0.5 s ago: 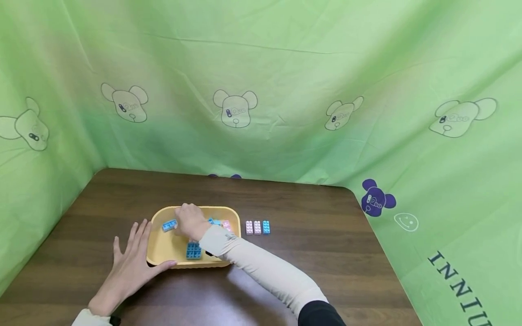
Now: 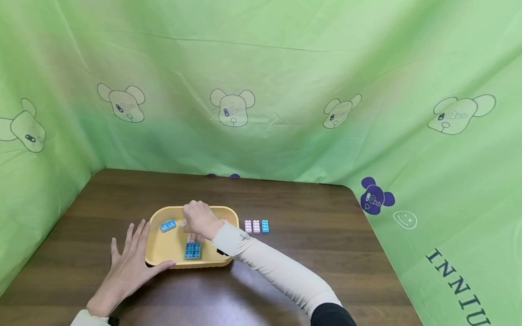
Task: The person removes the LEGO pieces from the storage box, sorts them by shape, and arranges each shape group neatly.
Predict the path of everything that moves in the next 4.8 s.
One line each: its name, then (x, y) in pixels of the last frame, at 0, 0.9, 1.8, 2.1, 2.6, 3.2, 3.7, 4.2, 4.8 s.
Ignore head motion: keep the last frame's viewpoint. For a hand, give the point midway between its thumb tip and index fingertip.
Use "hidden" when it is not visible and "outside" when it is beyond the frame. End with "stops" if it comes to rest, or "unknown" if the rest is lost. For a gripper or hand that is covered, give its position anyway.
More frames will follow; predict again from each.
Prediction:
pink LEGO brick: hidden (206, 219) (234, 213) (241, 211) (256, 215) (274, 224) stops
right hand: (202, 225) (219, 220) (245, 213) (252, 212) (269, 216) (286, 225) (287, 228) (287, 220) (250, 207)

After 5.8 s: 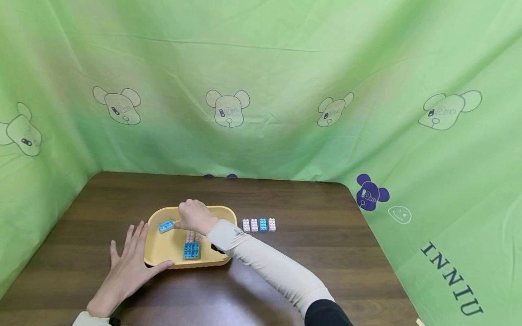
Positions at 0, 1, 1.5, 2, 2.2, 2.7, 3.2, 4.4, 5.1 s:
blue LEGO brick: (166, 226) (161, 228) hidden hidden hidden (176, 220) (186, 214) (216, 212) (256, 209)
right hand: (194, 224) (177, 227) unknown

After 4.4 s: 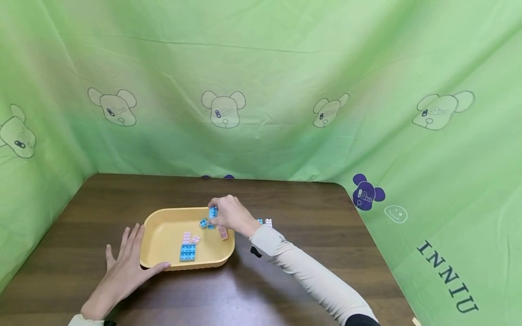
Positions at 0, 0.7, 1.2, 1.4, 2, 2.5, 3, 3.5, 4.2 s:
blue LEGO brick: (213, 213) (252, 210) (272, 218) (278, 220) (278, 223) stops
right hand: (222, 215) (261, 213) (282, 222) (287, 225) (288, 227) (286, 217) (256, 213) (223, 218) (200, 231)

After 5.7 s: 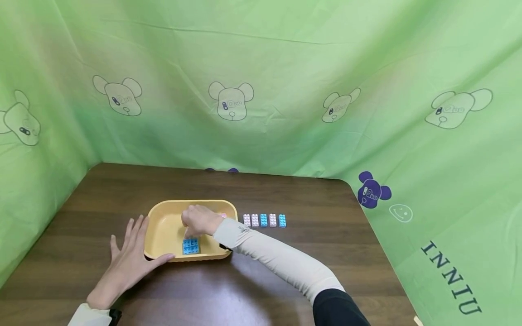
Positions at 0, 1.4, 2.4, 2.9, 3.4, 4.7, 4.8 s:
pink LEGO brick: hidden (197, 226) (257, 214) (282, 219) (293, 222) stops
right hand: (201, 234) (211, 227) (269, 215) (294, 219) (305, 222) (292, 211) (285, 210)

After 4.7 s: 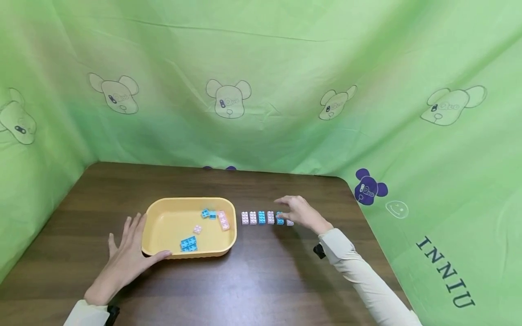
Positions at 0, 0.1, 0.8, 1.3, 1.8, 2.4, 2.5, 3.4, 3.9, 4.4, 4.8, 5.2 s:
blue LEGO brick: (188, 241) (188, 241) (188, 241) (188, 241) (188, 241) (188, 243) (187, 242) (184, 237) (184, 235) (186, 231) (200, 221) (217, 215)
right hand: (289, 208) (282, 208) (224, 215) (199, 232) (196, 241) (198, 242) (197, 242) (192, 240) (195, 235) (197, 234) (209, 224) (228, 217)

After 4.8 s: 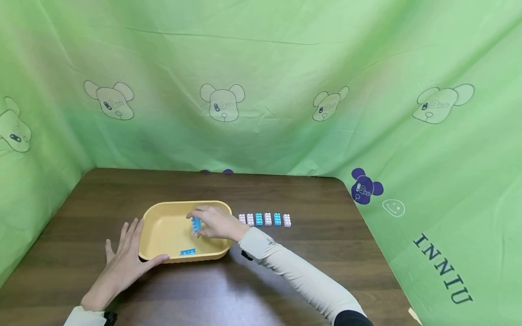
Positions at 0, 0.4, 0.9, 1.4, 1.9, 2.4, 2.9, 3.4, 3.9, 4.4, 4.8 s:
blue LEGO brick: (197, 224) (213, 217) (240, 209) (267, 212) (292, 214) (295, 219) stops
right hand: (206, 226) (224, 218) (250, 210) (280, 213) (304, 215) (307, 220) (306, 218) (287, 206) (259, 212) (231, 228) (214, 240)

